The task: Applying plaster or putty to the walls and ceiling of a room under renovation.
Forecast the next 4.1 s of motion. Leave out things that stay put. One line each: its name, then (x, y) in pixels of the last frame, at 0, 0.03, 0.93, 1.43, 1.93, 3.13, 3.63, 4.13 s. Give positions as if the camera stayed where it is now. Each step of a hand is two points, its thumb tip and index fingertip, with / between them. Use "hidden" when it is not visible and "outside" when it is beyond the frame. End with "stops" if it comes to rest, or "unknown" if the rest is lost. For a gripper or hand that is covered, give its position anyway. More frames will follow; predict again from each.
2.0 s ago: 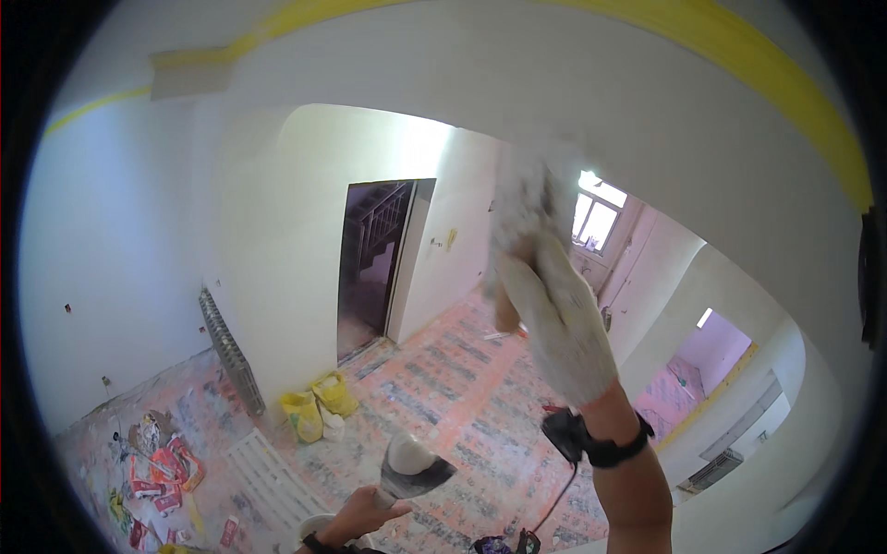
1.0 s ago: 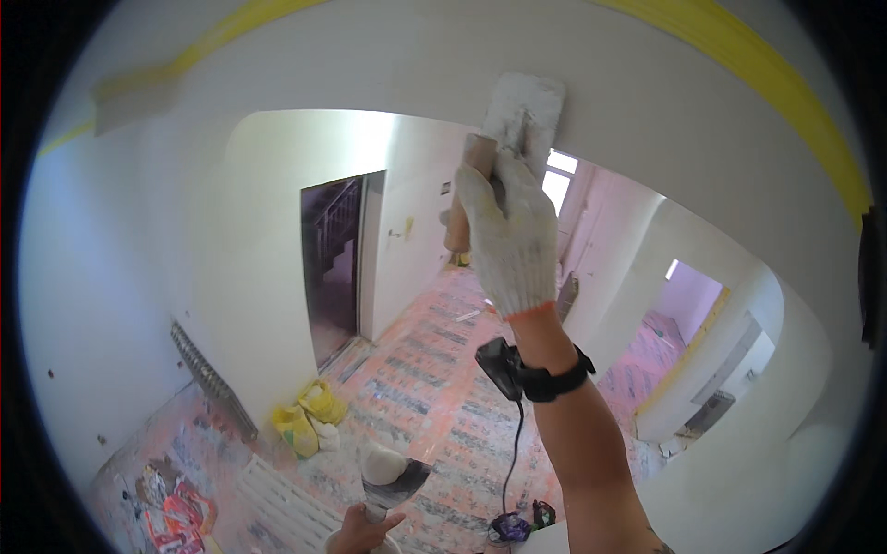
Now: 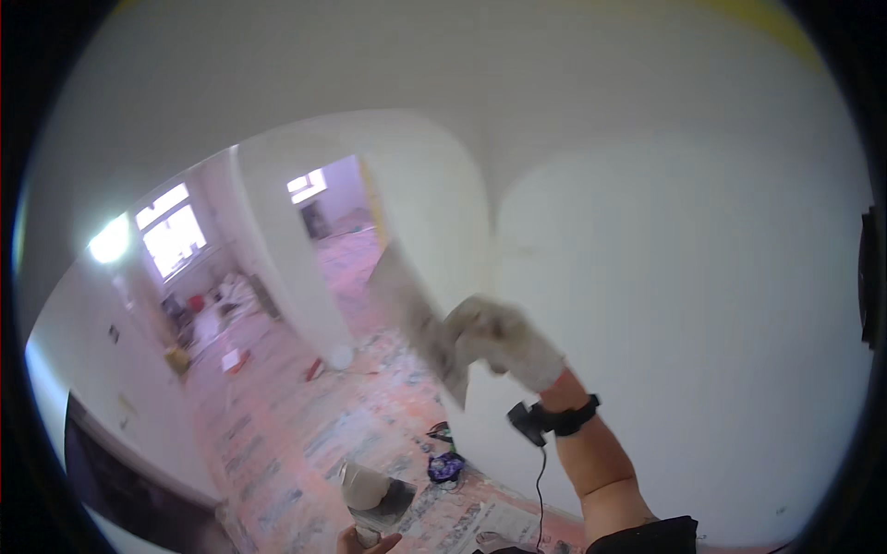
rectangular steel plastering trowel with wooden handle: (420, 324) (431, 336) (541, 497) (626, 505) (656, 518) hidden (832, 388) (724, 497)
wide-bladed putty knife: (376, 504) (387, 494) (537, 448) (579, 340) (641, 308) (666, 356) (682, 383) (684, 474)
left hand: (395, 533)/(380, 548) (404, 526)/(388, 540) (522, 441)/(541, 428) (556, 334)/(575, 321) (632, 294)/(644, 268) (626, 327)/(663, 304) (652, 420)/(654, 405) (664, 490)/(673, 476)
right hand: (455, 343)/(450, 328) (462, 353)/(454, 340) (562, 524)/(553, 512) outside/(609, 547) outside unknown

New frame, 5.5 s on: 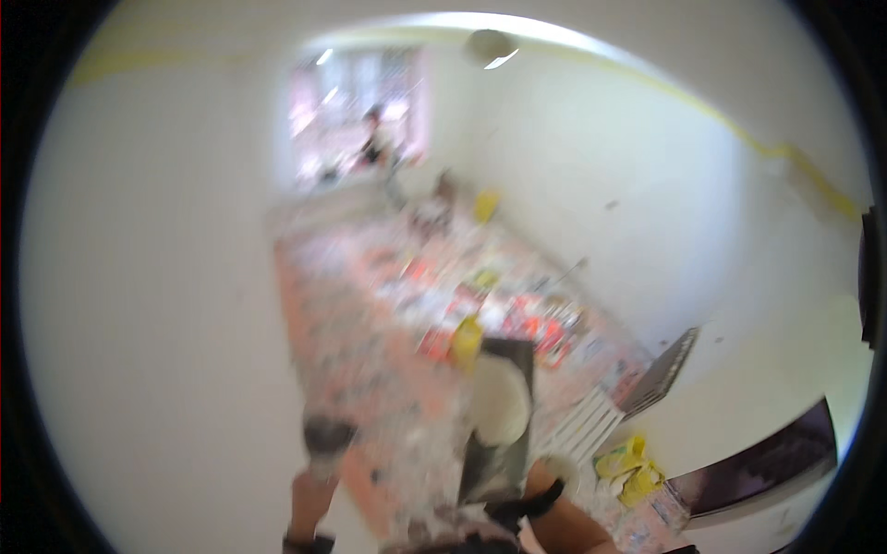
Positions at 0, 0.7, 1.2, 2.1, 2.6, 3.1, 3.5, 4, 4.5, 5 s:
rectangular steel plastering trowel with wooden handle: (498, 418) (552, 367) (610, 357) (564, 323) (645, 85) (761, 4) hidden hidden hidden hidden
wide-bladed putty knife: (327, 442) (354, 446) (298, 477) (295, 487) hidden hidden hidden hidden hidden hidden
left hand: (335, 480)/(326, 479) (352, 484)/(343, 492) (324, 510)/(316, 514) (307, 523)/(298, 530) (278, 518)/(282, 514) (256, 504)/(253, 501) (256, 535)/(255, 532) (280, 537)/(277, 540) outside outside
right hand: (472, 434)/(451, 438) (570, 371)/(542, 352) (554, 376)/(526, 374) (565, 326)/(539, 310) (709, 127)/(673, 150) (777, 24)/(769, 40) unknown

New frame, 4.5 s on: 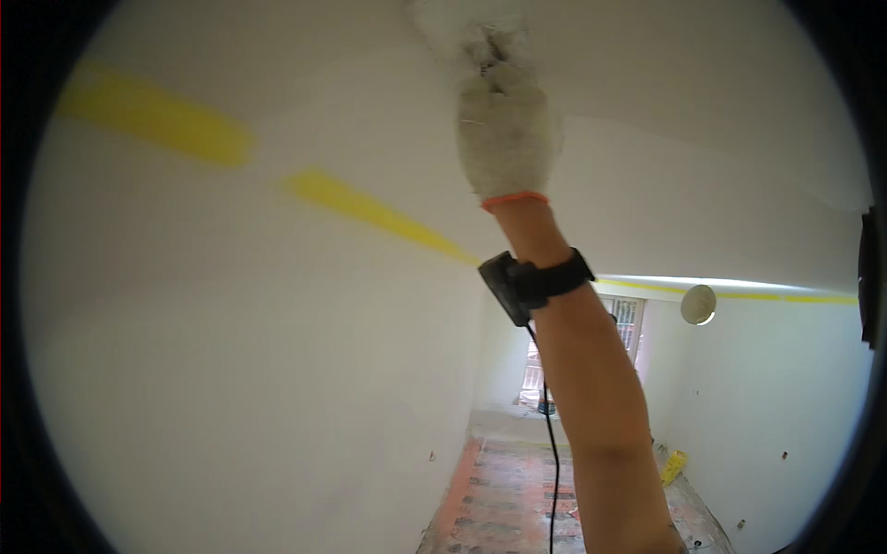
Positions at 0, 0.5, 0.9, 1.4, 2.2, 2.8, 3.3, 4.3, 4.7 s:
rectangular steel plastering trowel with wooden handle: (485, 48) (401, 68) (799, 162) (851, 220) (768, 119) (305, 38) (298, 219) outside outside
right hand: (476, 82)/(471, 88) (348, 135)/(370, 122) (774, 179)/(772, 176) (843, 231)/(841, 227) (780, 135)/(765, 156) (290, 61)/(305, 62) (315, 225)/(327, 216) outside unknown

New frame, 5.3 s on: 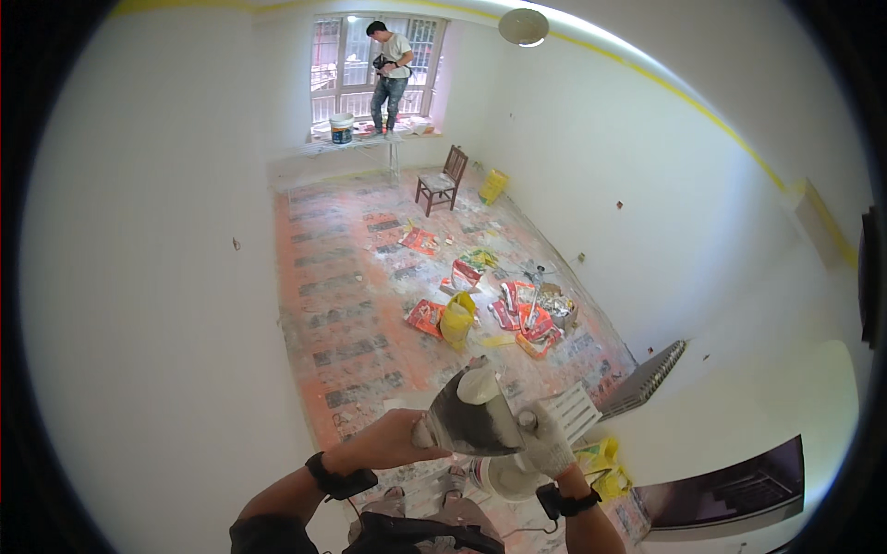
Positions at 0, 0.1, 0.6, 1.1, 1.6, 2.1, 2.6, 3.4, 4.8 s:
rectangular steel plastering trowel with wooden handle: (507, 422) (524, 440) (566, 491) (540, 535) outside outside (515, 527) (503, 402) (469, 302)
wide-bladed putty knife: (464, 418) (473, 418) (508, 427) (492, 451) (472, 464) (486, 477) (504, 463) (413, 353) (300, 400)
left hand: (450, 455)/(445, 432) (452, 452)/(447, 430) (484, 442)/(477, 425) (474, 451)/(473, 439) (459, 462)/(460, 457) (477, 482)/(475, 473) (491, 466)/(489, 454) (372, 365)/(380, 356) (316, 436)/(325, 439)
right hand: (511, 425)/(518, 416) (534, 436)/(539, 432) (576, 491)/(569, 492) (549, 535)/(544, 535) outside outside (523, 530)/(519, 526) (502, 389)/(479, 385) (456, 295)/(441, 289)

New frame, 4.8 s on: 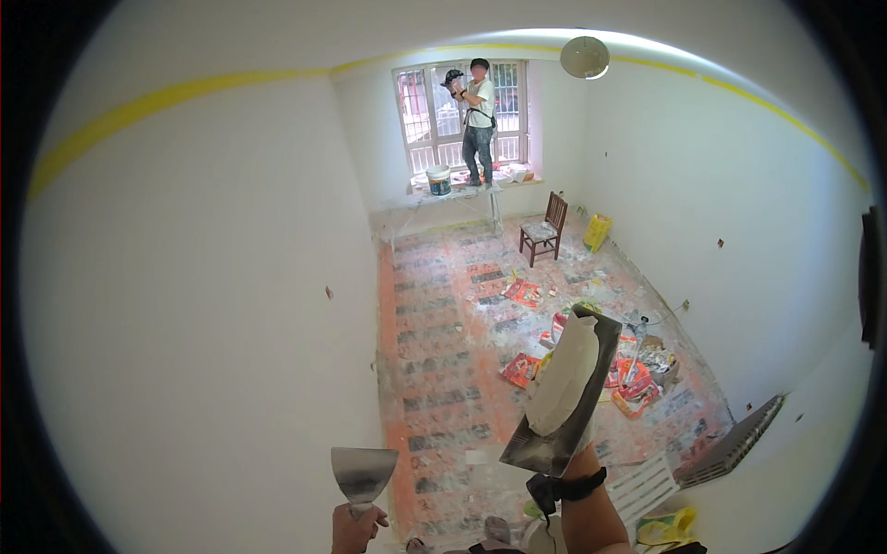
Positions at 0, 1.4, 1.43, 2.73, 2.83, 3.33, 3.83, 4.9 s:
left hand: (372, 514)/(381, 518) (307, 483)/(310, 474) (305, 485)/(308, 474) (268, 549)/(280, 550) (259, 552)/outside (253, 545)/(270, 551) (319, 521)/(317, 502) (344, 498)/(342, 484)

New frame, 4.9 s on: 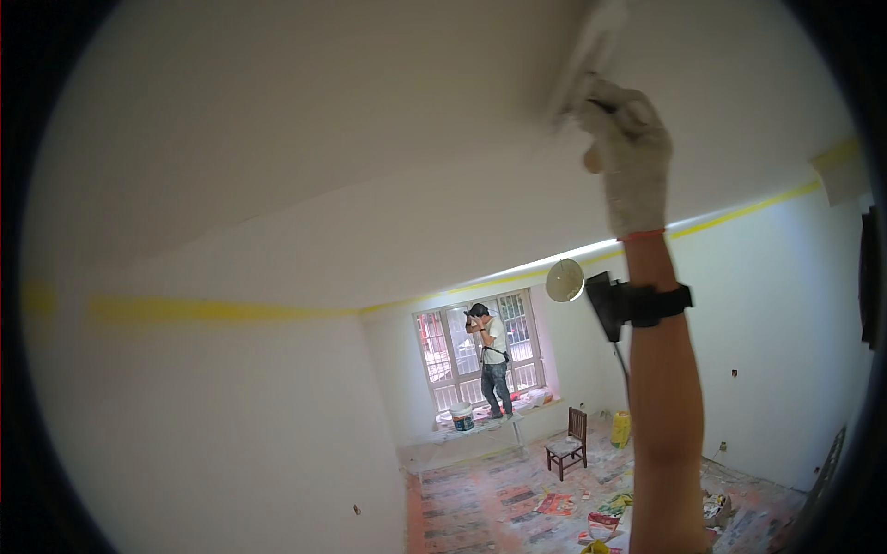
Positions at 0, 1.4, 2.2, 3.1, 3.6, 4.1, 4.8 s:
rectangular steel plastering trowel with wooden handle: (588, 62) (287, 438) outside outside (256, 377) (73, 272) (52, 205)
wide-bladed putty knife: hidden (253, 549) outside outside outside outside outside
left hand: outside outside outside/(382, 553) outside outside outside outside
right hand: (584, 106)/(587, 91) (285, 462)/(281, 446) outside outside (253, 407)/(263, 407) (77, 312)/(77, 302) (57, 263)/(60, 245)

